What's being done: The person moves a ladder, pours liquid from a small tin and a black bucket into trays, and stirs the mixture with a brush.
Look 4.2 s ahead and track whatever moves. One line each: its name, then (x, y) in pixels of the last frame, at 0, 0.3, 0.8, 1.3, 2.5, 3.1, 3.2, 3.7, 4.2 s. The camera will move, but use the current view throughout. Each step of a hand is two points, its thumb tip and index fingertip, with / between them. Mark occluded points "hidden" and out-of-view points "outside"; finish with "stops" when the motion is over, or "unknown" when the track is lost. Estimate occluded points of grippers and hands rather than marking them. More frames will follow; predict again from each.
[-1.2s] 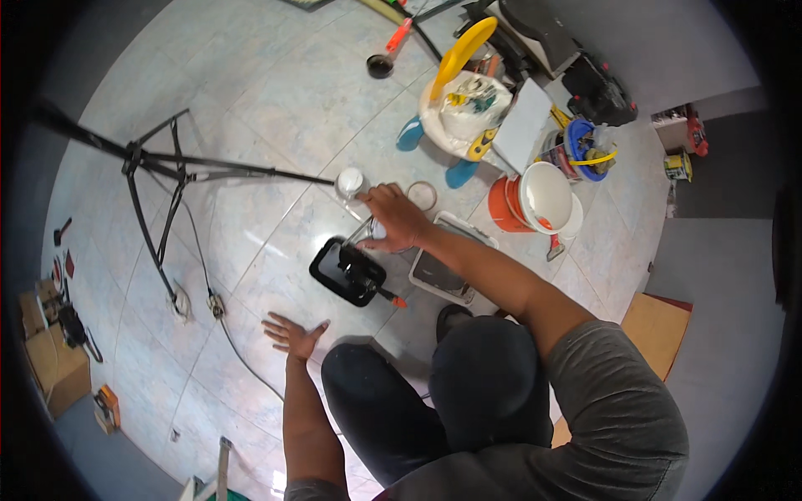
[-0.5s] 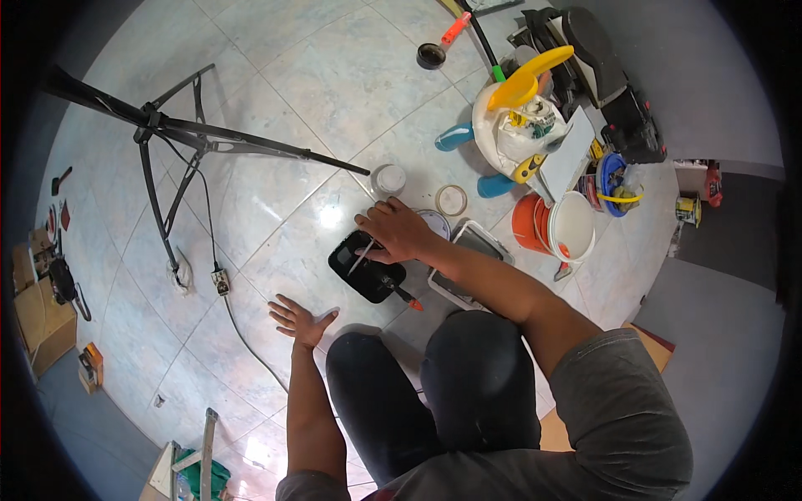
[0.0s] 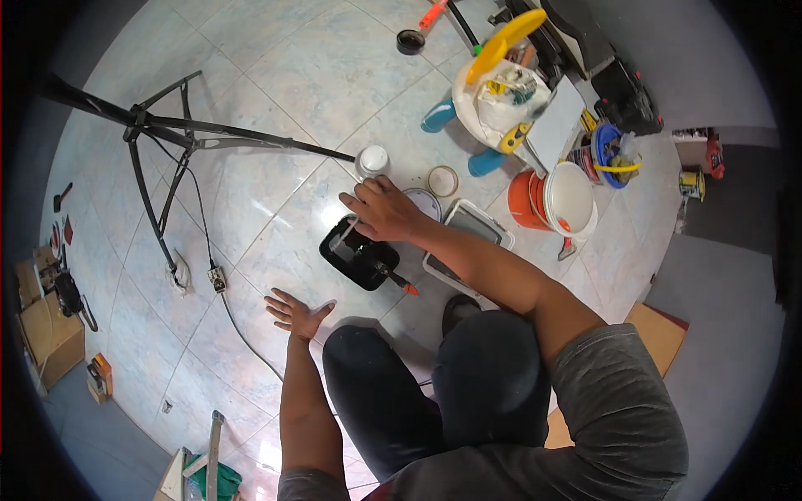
palette knife with wooden handle: (352, 224) (457, 239) (541, 304) (497, 261) (433, 218) (433, 218) (433, 218) (433, 218) hidden
clear plastic bottle with white cap: (372, 164) (372, 164) (372, 164) (372, 164) (372, 164) (362, 170) (357, 169) (374, 254) (512, 438)
right hand: (360, 224)/(344, 199) (451, 246)/(464, 218) (537, 310)/(541, 311) (497, 272)/(505, 263) (381, 185)/(393, 145) (358, 157)/(369, 136) (354, 154)/(365, 132) (355, 242)/(376, 176) (551, 465)/outside

